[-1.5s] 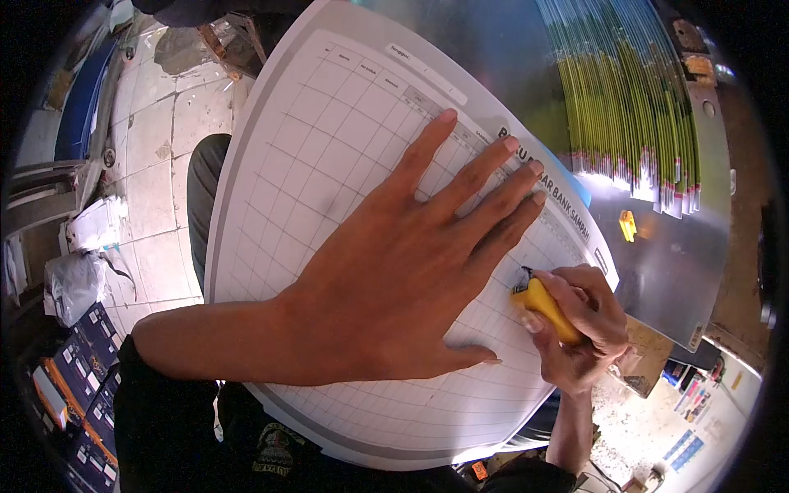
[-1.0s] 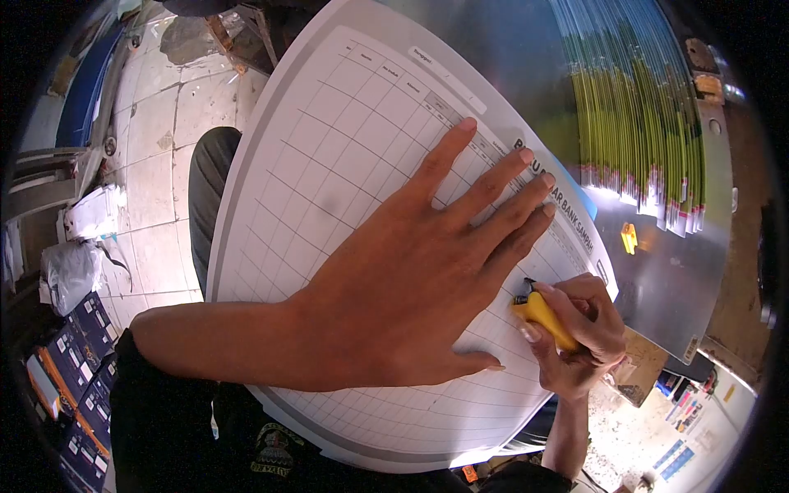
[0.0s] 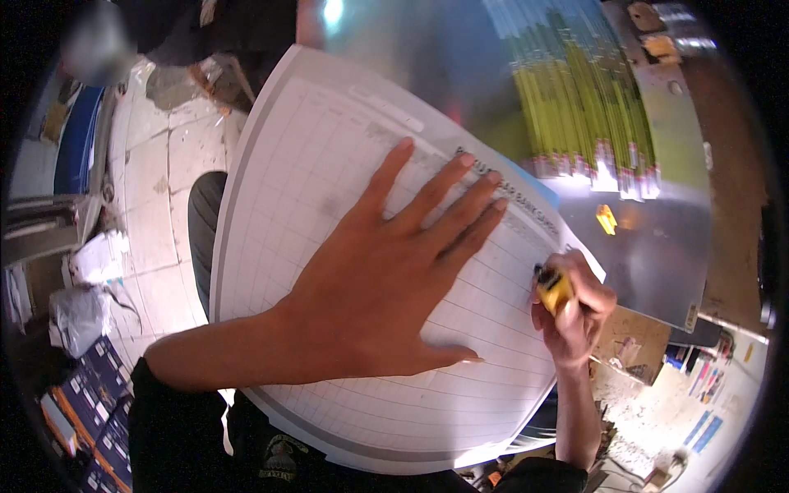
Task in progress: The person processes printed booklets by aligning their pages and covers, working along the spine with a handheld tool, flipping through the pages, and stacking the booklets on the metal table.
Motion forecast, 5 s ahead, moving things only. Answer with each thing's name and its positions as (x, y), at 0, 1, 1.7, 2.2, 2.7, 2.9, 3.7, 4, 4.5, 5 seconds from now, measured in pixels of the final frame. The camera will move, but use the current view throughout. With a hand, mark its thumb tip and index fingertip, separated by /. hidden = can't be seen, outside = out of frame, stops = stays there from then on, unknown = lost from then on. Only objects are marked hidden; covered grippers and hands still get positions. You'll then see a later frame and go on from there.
yellow stapler: (555, 291) (686, 370) (653, 371) (526, 388) (468, 405) (472, 401) (474, 398) (475, 397) (484, 379) (523, 348)
green and blue booklet with ledger pages: (407, 271) (481, 330) (488, 329) (478, 344) (393, 297) (382, 292) stops
left hand: (470, 357)/(501, 214) (458, 319)/(512, 221) (465, 319)/(511, 218) (461, 360)/(514, 281) (426, 415)/(463, 325) (422, 411)/(459, 324) (438, 407)/(451, 326) unknown
right hand: (562, 306)/(554, 267) (685, 356)/(704, 351) (648, 366)/(665, 357) (513, 393)/(534, 370) (461, 413)/(467, 383) (465, 408)/(468, 376) (475, 405)/(472, 371) (468, 406)/(471, 368) (465, 394)/(471, 359) (504, 356)/(508, 321)

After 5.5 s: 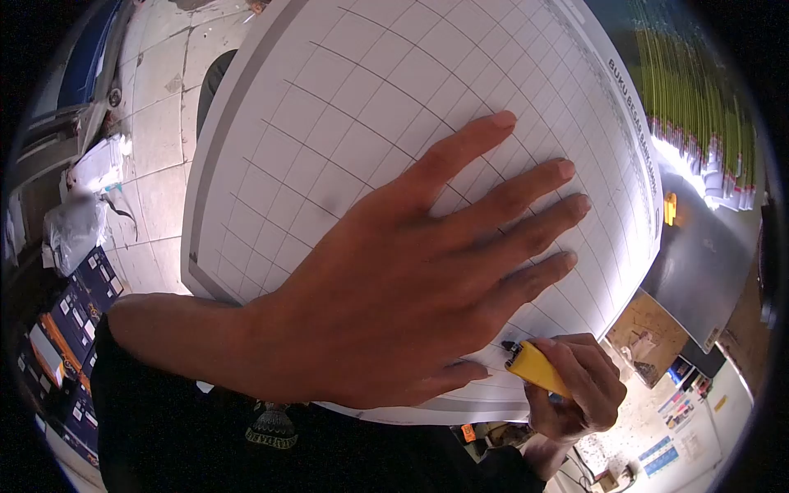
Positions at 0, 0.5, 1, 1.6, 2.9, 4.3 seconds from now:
yellow stapler: (538, 369) (522, 372) (517, 374) (527, 384) (506, 378) (503, 378)
green and blue booklet with ledger pages: (450, 216) (449, 215) (450, 221) (450, 218) (468, 220) hidden
left hand: (482, 365)/(547, 265) (495, 358)/(554, 266) (497, 351)/(547, 264) (500, 340)/(553, 261) (497, 333)/(555, 267) unknown
right hand: (521, 367)/(543, 334) (522, 367)/(533, 343) (504, 372)/(525, 345) (483, 394)/(517, 350) (483, 387)/(505, 360) (484, 390)/(503, 362)

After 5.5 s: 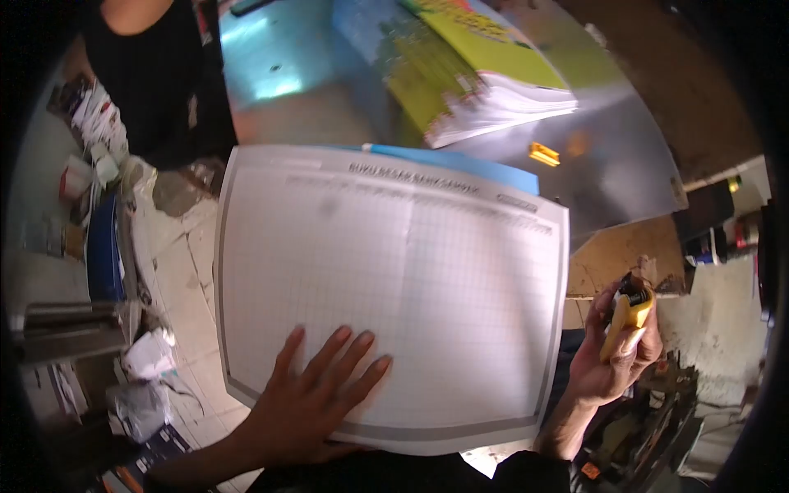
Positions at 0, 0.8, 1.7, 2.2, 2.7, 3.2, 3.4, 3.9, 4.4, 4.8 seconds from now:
yellow stapler: (627, 317) (703, 261) (648, 297) (481, 276) (436, 271) (436, 274) (435, 266) (422, 281) (476, 223) (472, 223)
green and blue booklet with ledger pages: (397, 296) hidden (409, 305) (357, 300) (325, 282) (321, 281) (327, 280) (335, 282) (364, 289) (385, 300)
right hand: (622, 338)/(631, 276) (698, 256)/(715, 248) (635, 294)/(657, 274) (469, 301)/(467, 255) (436, 285)/(413, 251) (437, 285)/(416, 250) (423, 289)/(416, 257) (419, 291)/(408, 258) (461, 217)/(453, 205) (448, 213)/(442, 211)

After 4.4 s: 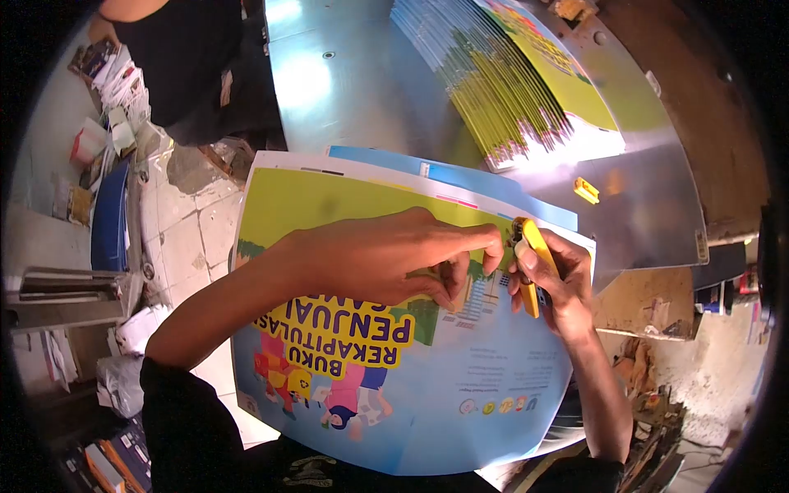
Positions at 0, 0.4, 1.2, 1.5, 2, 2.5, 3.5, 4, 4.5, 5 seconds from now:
yellow stapler: (531, 259) (530, 259) (489, 381) (458, 407) (459, 411) (467, 398) (456, 403) (465, 389) (498, 362) (497, 363)
green and blue booklet with ledger pages: (419, 314) (433, 325) (391, 304) (373, 310) (368, 313) (368, 309) (366, 310) (362, 309) (372, 310) (403, 310)
left hand: (450, 308)/(485, 269) (384, 278)/(458, 233) (426, 429)/(464, 332) (424, 417)/(451, 335) (423, 423)/(455, 344) (425, 416)/(451, 333) (423, 421)/(455, 336) (423, 420)/(450, 325) (412, 377)/(442, 324) (394, 374)/(467, 326)
right hand: (521, 253)/(509, 236) (509, 247)/(499, 241) (484, 390)/(474, 357) (458, 416)/(439, 385) (457, 411)/(444, 390) (451, 408)/(445, 377) (455, 406)/(439, 383) (438, 405)/(441, 374) (469, 378)/(480, 344) (472, 376)/(481, 342)

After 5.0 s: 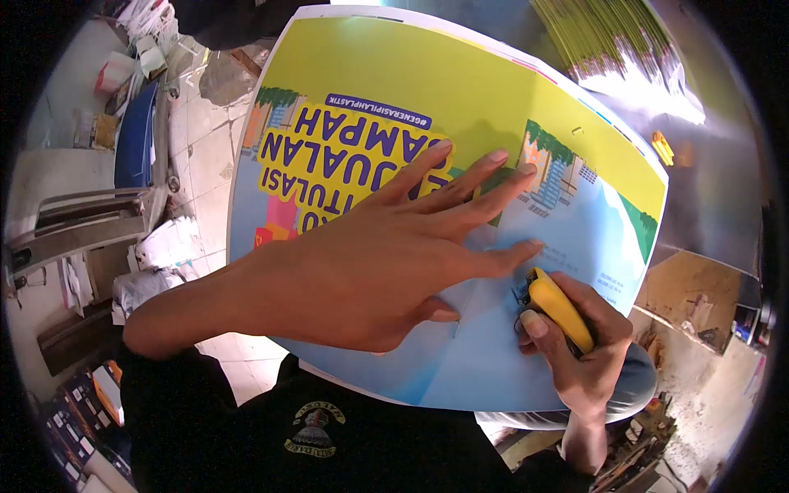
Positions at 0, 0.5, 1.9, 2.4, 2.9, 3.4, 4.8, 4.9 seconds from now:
yellow stapler: (558, 311) (634, 291) (608, 229) (676, 166) (703, 210) stops
green and blue booklet with ledger pages: (462, 216) (493, 225) (486, 231) (446, 217) (455, 185) hidden hidden hidden
left hand: (434, 301)/(540, 253) (424, 346)/(508, 309) (446, 356)/(492, 202) (257, 138)/(226, 122) (132, 113)/(129, 65) unknown
right hand: (528, 320)/(544, 280) (644, 286)/(623, 248) (591, 228)/(581, 211) (674, 185)/(683, 163) (723, 232)/(750, 173) unknown

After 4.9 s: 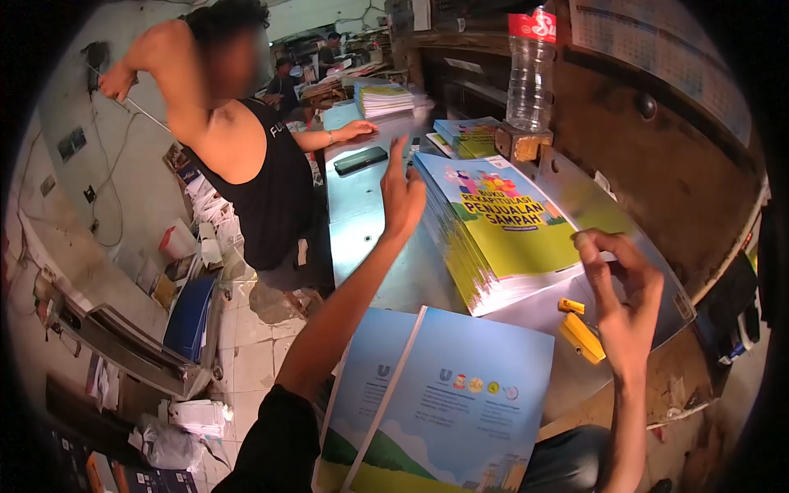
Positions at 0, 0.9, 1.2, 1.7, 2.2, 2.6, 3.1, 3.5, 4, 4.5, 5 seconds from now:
green and blue booklet with ledger pages: (498, 213) (483, 205) (486, 211) (492, 209) stops
left hand: (426, 176)/(409, 135) (453, 207)/(439, 186) (459, 212)/(435, 185) (451, 207)/(412, 167) (455, 208)/(418, 167) (455, 208)/(422, 168) (455, 209)/(415, 167) (456, 209)/(419, 168) (454, 209)/(423, 167) (452, 207)/(432, 174) (441, 199)/(407, 175)
right hand: (585, 249)/(583, 243) (495, 288)/(504, 261) (495, 289)/(504, 263) (496, 292)/(505, 259) stops

